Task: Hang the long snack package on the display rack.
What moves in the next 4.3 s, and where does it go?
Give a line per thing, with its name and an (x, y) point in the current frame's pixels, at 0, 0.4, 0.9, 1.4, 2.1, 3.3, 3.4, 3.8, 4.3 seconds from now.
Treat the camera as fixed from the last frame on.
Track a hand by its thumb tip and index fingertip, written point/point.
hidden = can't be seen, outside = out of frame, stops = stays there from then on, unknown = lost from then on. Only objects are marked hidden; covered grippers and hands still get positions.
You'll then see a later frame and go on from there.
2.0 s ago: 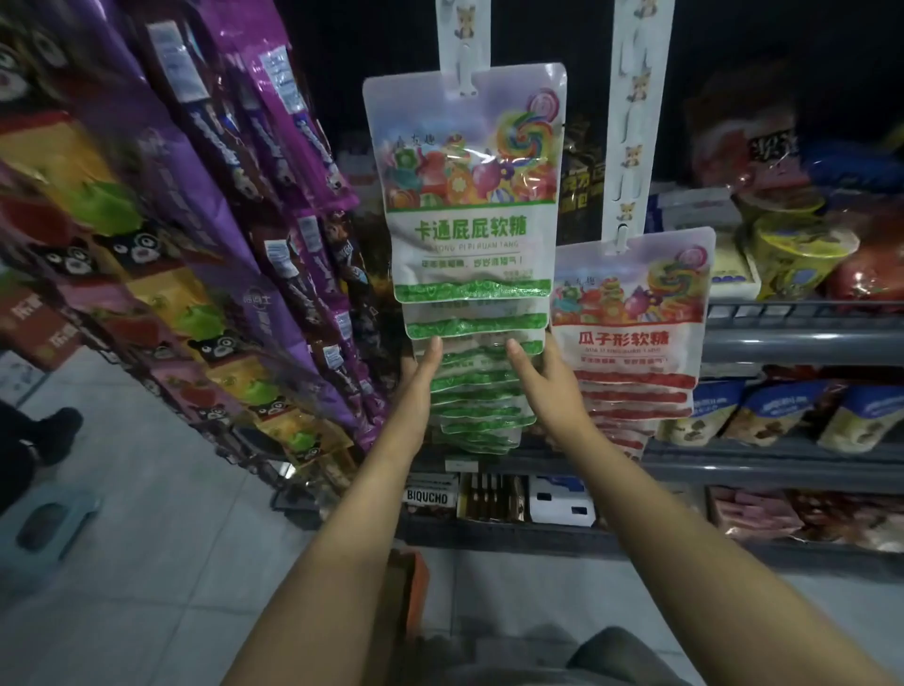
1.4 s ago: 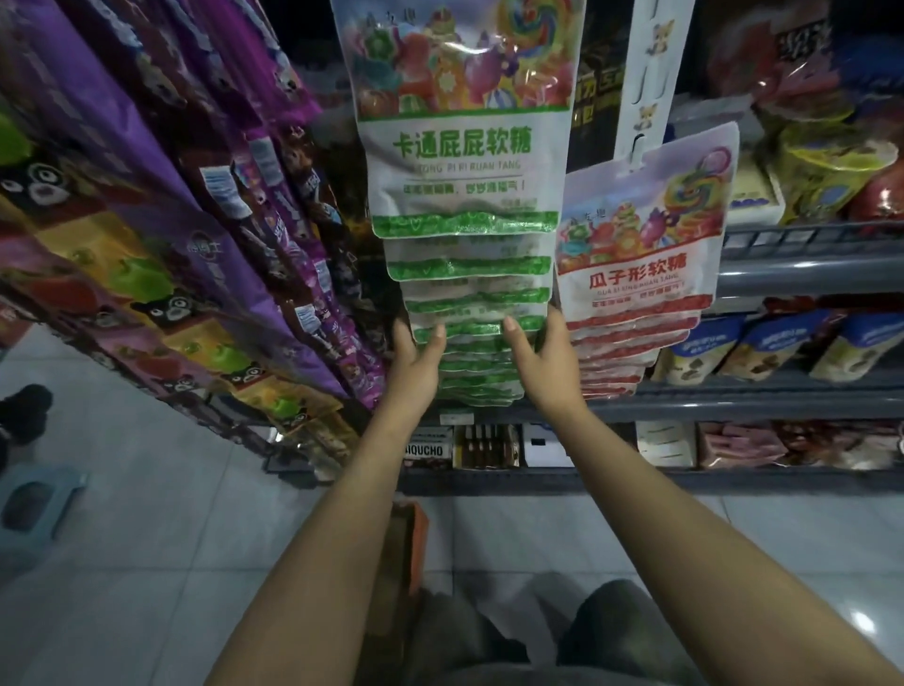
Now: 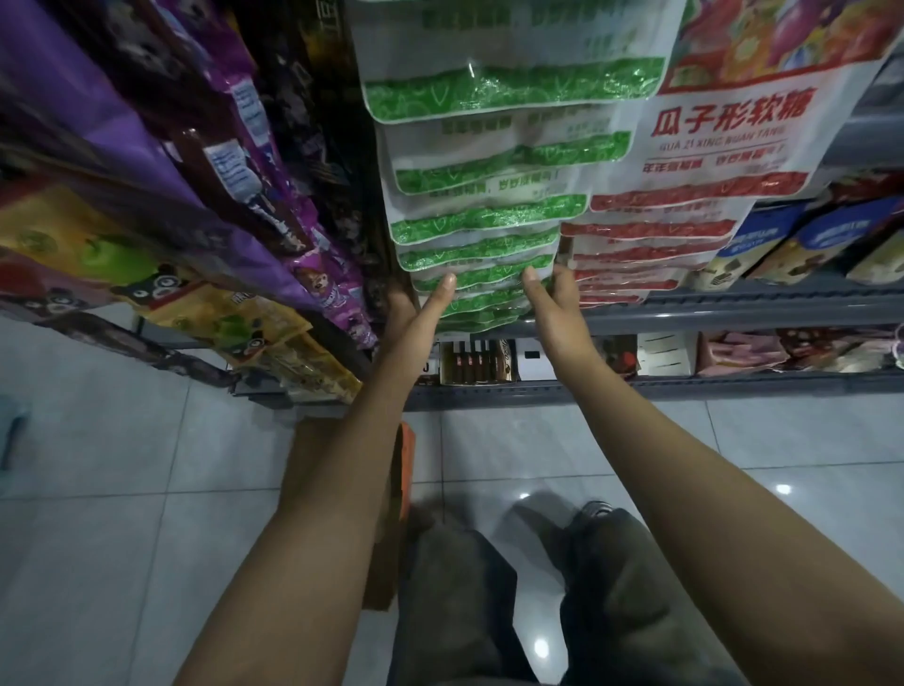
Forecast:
strip of green and white candy bags: (506, 99) (510, 113) (506, 130) (503, 102) outside stops
strip of red and white candy bags: (713, 149) (713, 149) (713, 149) (713, 149) (713, 149) (661, 142) (658, 143) (646, 158) (649, 157)
left hand: (456, 267)/(404, 264) (449, 297)/(409, 304) (451, 337)/(422, 334) (454, 326)/(404, 328) (459, 293)/(471, 293) (614, 181)/(584, 167) (602, 195)/(564, 182) (600, 193)/(559, 217) (607, 205)/(564, 212)
right hand: (522, 269)/(528, 266) (534, 280)/(557, 272) (529, 317)/(542, 314) (524, 306)/(540, 305) (555, 293)/(545, 289) (780, 38)/(777, 57) (785, 36)/(780, 51) (727, 143)/(716, 129) (741, 185)/(736, 180)

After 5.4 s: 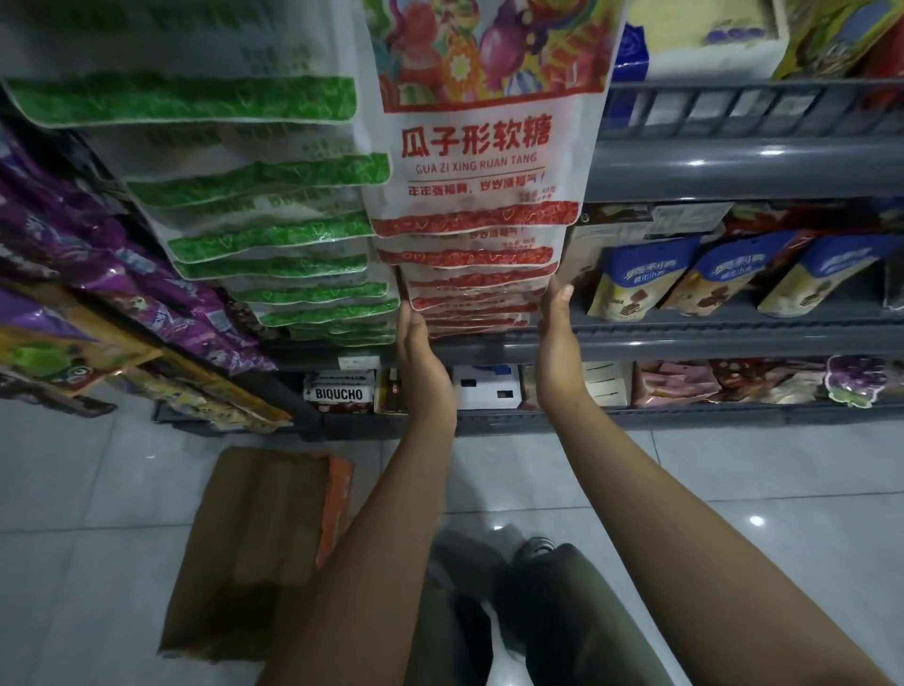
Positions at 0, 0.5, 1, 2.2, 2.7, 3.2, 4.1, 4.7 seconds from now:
strip of red and white candy bags: (477, 177) (475, 174) (474, 179) (507, 167) stops
long yellow apple gummy strip: (42, 354) (42, 354) (42, 354) (42, 354) (42, 354) outside outside outside
left hand: (413, 321)/(401, 299) (416, 323)/(411, 306) (416, 328)/(405, 319) outside unknown
right hand: (568, 285)/(545, 266) (558, 291)/(531, 293) (557, 296)/(531, 292) outside unknown

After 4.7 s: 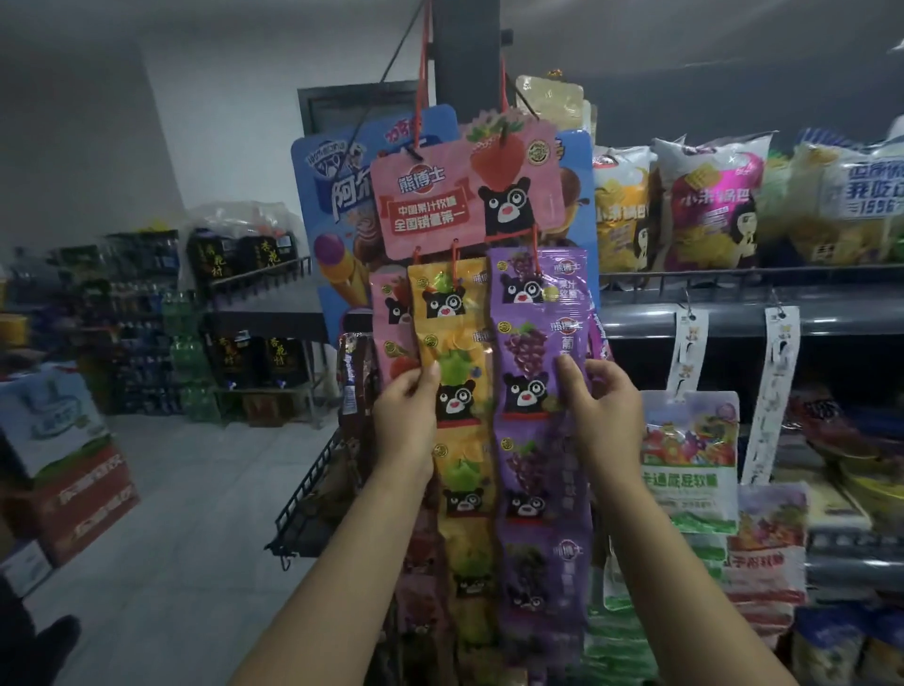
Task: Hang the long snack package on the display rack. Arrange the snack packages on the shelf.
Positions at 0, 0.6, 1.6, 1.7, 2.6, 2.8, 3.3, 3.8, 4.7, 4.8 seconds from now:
long purple grape gummy strip: (542, 460) (533, 461) (528, 465) (528, 466) (555, 427) (555, 427) (555, 427) hidden hidden hidden
long yellow apple gummy strip: (463, 474) (454, 470) (457, 459) (457, 459) (459, 446) (463, 438) (470, 533) hidden hidden hidden
long pink strawberry gummy strip: (410, 460) (410, 460) (410, 459) (411, 461) (410, 438) (413, 423) (423, 517) hidden hidden hidden
left hand: (433, 359)/(435, 362) (415, 345)/(405, 336) (387, 277)/(373, 275) (372, 279)/(364, 278) (354, 352)/(357, 339) (354, 457)/(368, 447) outside outside outside outside
right hand: (561, 354)/(570, 364) (544, 346)/(582, 330) (508, 280)/(534, 252) (487, 289)/(506, 265) (442, 377)/(458, 352) (414, 477)/(429, 451) outside outside outside outside

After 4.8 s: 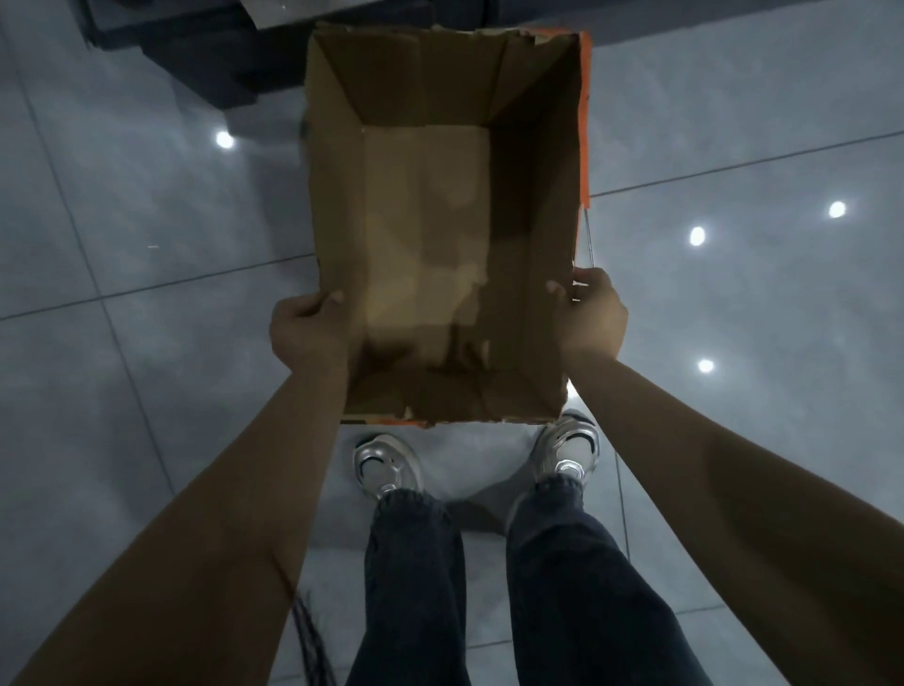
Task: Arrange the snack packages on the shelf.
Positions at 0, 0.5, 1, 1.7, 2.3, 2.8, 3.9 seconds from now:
open cardboard box with orange edge: (445, 231) (518, 279) outside hidden hidden outside outside
left hand: (335, 296)/(325, 298) (370, 321)/(357, 313) (583, 386)/(557, 365) outside outside outside outside
right hand: (559, 279)/(572, 270) (631, 315)/(624, 309) outside outside outside outside outside

